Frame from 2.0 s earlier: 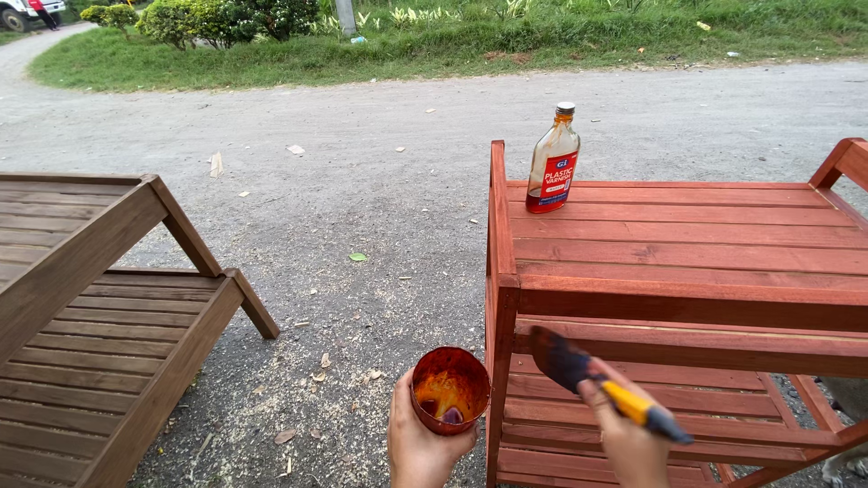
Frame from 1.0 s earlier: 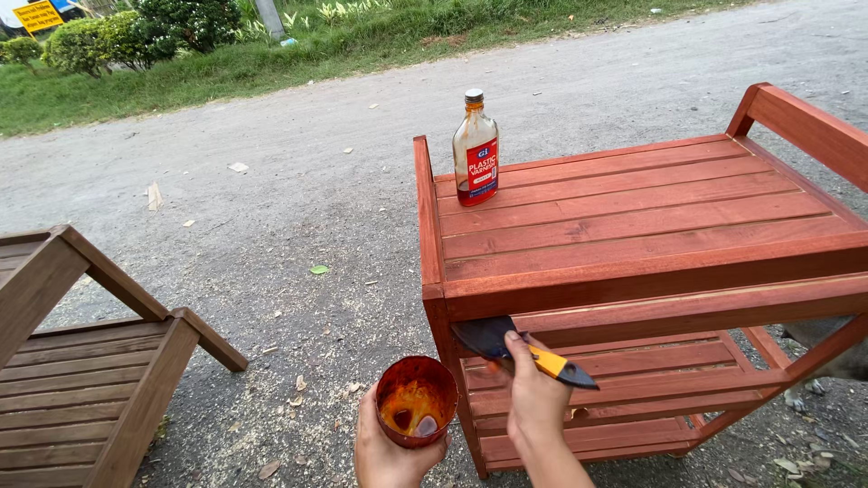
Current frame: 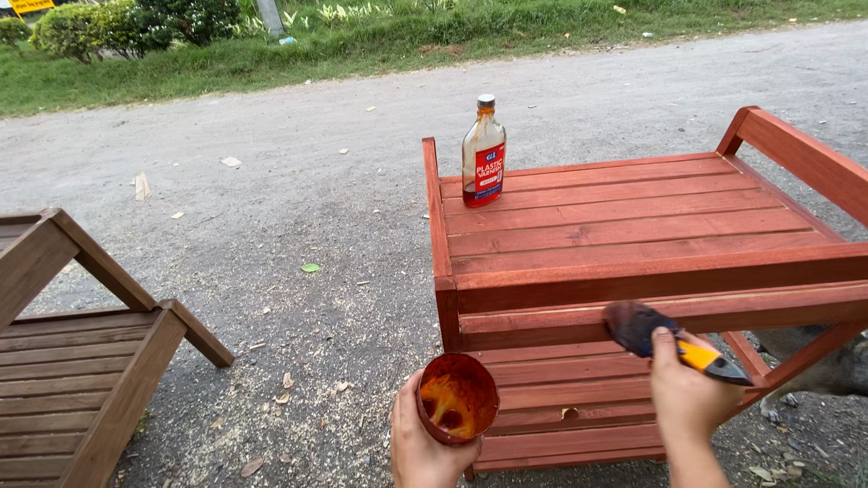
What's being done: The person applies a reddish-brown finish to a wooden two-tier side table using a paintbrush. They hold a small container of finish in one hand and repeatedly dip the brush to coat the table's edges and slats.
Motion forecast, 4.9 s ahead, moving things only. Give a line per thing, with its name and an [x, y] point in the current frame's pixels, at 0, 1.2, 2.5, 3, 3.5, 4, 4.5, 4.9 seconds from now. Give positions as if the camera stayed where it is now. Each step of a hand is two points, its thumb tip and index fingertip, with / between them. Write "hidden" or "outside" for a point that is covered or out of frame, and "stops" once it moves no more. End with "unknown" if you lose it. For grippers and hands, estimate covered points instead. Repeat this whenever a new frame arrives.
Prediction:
paintbrush with yellow and black handle: [675, 346] [597, 352] [469, 367] [559, 359] [785, 357] [638, 361] [710, 421] [717, 422]
small red cup of varnish: [456, 399] [495, 371] [403, 412] [420, 408] [453, 408] [538, 410] [647, 413] [695, 407]
left hand: [475, 436]/[419, 364] [519, 410]/[471, 348] [434, 439]/[379, 385] [449, 438]/[399, 383] [482, 442]/[430, 376] [554, 451]/[509, 368] [656, 453]/[620, 367] [703, 447]/[677, 356]
right hand: [664, 330]/[677, 332] [579, 360]/[576, 325] [456, 362]/[480, 329] [551, 358]/[557, 331] [770, 350]/[801, 342] [618, 362]/[642, 337] [697, 436]/[691, 395] [710, 430]/[695, 407]

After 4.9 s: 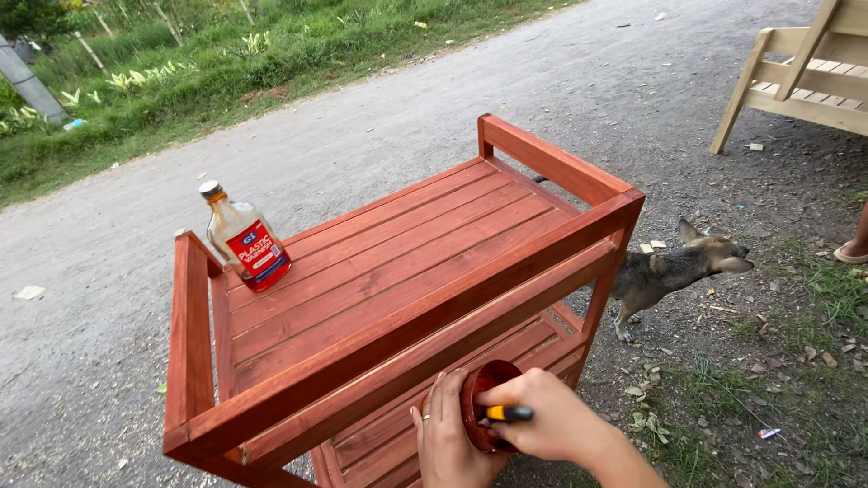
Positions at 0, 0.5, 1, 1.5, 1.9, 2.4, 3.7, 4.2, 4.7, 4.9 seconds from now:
paintbrush with yellow and black handle: [502, 413] [632, 304] [545, 345] [644, 266] [664, 266] [647, 290] [396, 425] [625, 292] [512, 390] [512, 392]
small red cup of varnish: [488, 404] [544, 331] [507, 373] [527, 366] [528, 371] [502, 378] [427, 400] [459, 389] [496, 377] [495, 385]
left hand: [506, 438]/[460, 364] [579, 360]/[524, 313] [545, 389]/[488, 346] [552, 389]/[499, 339] [551, 389]/[498, 342] [534, 407]/[472, 355] [386, 414]/[399, 397] [482, 424]/[421, 366] [504, 407]/[460, 353] [500, 408]/[458, 355]
right hand: [497, 426]/[484, 407] [615, 306]/[620, 279] [529, 346]/[542, 313] [630, 268]/[641, 247] [649, 265]/[669, 248] [625, 290]/[642, 267] [388, 434]/[383, 399] [607, 293]/[615, 272] [499, 401]/[483, 365] [501, 406]/[485, 373]

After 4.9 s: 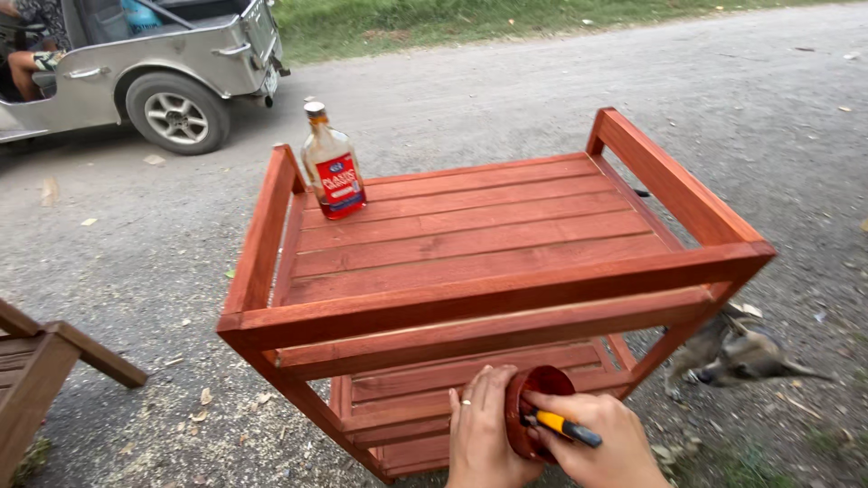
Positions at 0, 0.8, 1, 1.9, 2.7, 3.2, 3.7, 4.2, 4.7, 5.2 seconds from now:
paintbrush with yellow and black handle: [553, 423] [597, 337] [596, 321] [492, 381] [634, 358] [805, 345] [635, 348] [413, 380] [331, 397] [425, 458]
small red cup of varnish: [538, 409] [472, 369] [456, 372] [411, 417] [461, 391] [493, 392] [445, 403] [357, 423] [329, 436] [368, 446]
left hand: [535, 434]/[509, 364] [484, 411]/[438, 345] [473, 413]/[425, 350] [433, 449]/[391, 385] [477, 433]/[439, 357] [515, 434]/[466, 354] [470, 439]/[422, 369] [376, 463]/[338, 393] [351, 470]/[309, 411] [384, 487]/[339, 401]
right hand: [537, 433]/[530, 392] [582, 349]/[579, 313] [577, 330]/[580, 295] [482, 378]/[511, 348] [630, 356]/[627, 326] [785, 339]/[813, 315] [612, 336]/[643, 317] [398, 372]/[424, 341] [313, 402]/[317, 361] [405, 472]/[410, 426]

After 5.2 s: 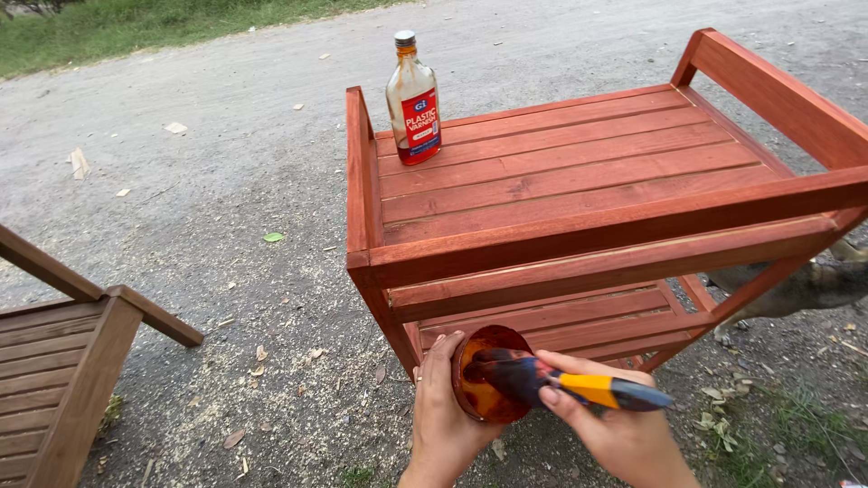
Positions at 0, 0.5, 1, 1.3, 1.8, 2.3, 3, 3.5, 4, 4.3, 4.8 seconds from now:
paintbrush with yellow and black handle: [563, 382] [547, 392] [590, 360] [585, 360] [480, 339] [472, 336] [622, 352] [458, 387] [547, 403] [580, 418] [777, 362]
small red cup of varnish: [492, 375] [529, 395] [510, 371] [486, 372] [428, 384] [403, 395] [422, 402] [427, 405] [521, 401] [570, 391] [639, 356]
left hand: [511, 413]/[459, 334] [531, 432]/[513, 347] [533, 416]/[489, 339] [515, 406]/[469, 351] [454, 416]/[405, 365] [429, 422]/[382, 374] [446, 432]/[404, 377] [460, 431]/[417, 380] [536, 434]/[495, 358] [552, 415]/[549, 348] [676, 394]/[622, 337]
right hand: [544, 395]/[540, 353] [528, 408]/[521, 382] [577, 359]/[578, 333] [586, 360]/[579, 339] [472, 346]/[469, 322] [466, 344]/[462, 323] [611, 347]/[630, 335] [443, 389]/[456, 356] [523, 408]/[524, 379] [561, 419]/[560, 398] [767, 355]/[768, 341]

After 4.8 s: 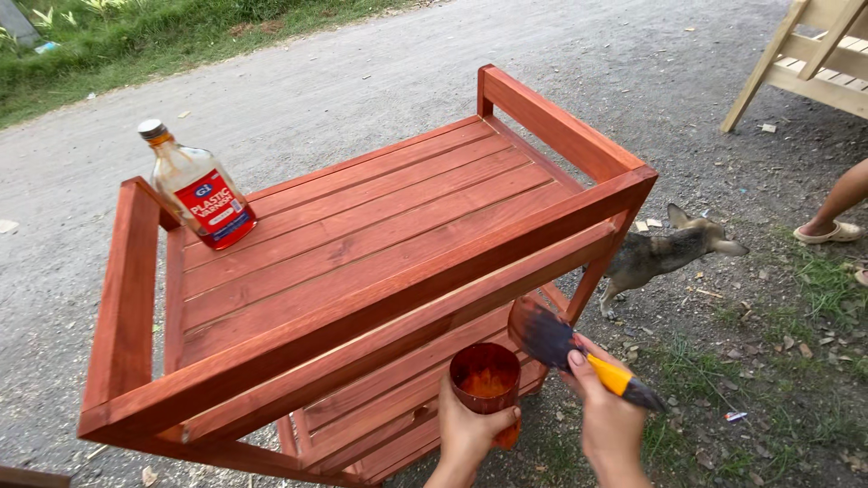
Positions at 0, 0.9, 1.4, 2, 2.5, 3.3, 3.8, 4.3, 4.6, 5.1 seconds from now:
paintbrush with yellow and black handle: [586, 358] [627, 313] [598, 348] [613, 303] [576, 324] [538, 394] [617, 353] [562, 361] [568, 330] [669, 317]
small red cup of varnish: [484, 381] [473, 399] [492, 394] [513, 387] [519, 382] [528, 385] [528, 362] [498, 370] [498, 373] [481, 376]
left hand: [518, 411]/[469, 365] [497, 425]/[451, 372] [519, 413]/[473, 363] [539, 412]/[495, 357] [543, 413]/[500, 357] [536, 421]/[504, 354] [559, 395]/[510, 345] [528, 400]/[478, 350] [527, 404]/[478, 352] [510, 406]/[465, 353]
right hand: [575, 355]/[579, 338] [616, 307]/[632, 293] [591, 342]/[606, 323] [608, 299]/[623, 283] [556, 327]/[568, 305] [529, 408]/[521, 383] [606, 355]/[600, 334] [554, 357]/[566, 336] [556, 328]/[572, 307] [651, 306]/[665, 294]

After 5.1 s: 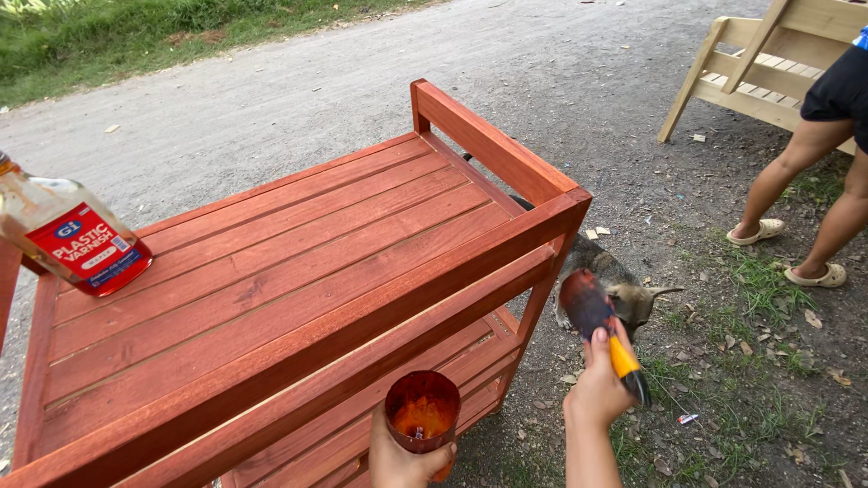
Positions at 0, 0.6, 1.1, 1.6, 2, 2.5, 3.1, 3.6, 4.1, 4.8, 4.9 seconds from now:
paintbrush with yellow and black handle: [609, 339] [582, 319] [520, 352] [325, 474] outside [302, 389] [227, 451] outside outside [220, 419] [282, 384]
small red cup of varnish: [422, 412] [436, 417] [390, 449] outside outside outside outside outside outside outside outside
left hand: [452, 444]/[405, 387] [463, 448]/[419, 389] [419, 476]/[367, 418] outside outside outside outside outside outside outside outside
right hand: [591, 328]/[604, 314] [571, 322]/[577, 303] [504, 356]/[516, 332] [302, 481]/[323, 438] outside [300, 401]/[284, 371] [233, 451]/[195, 442] outside outside [218, 430]/[197, 408] [278, 396]/[266, 367]

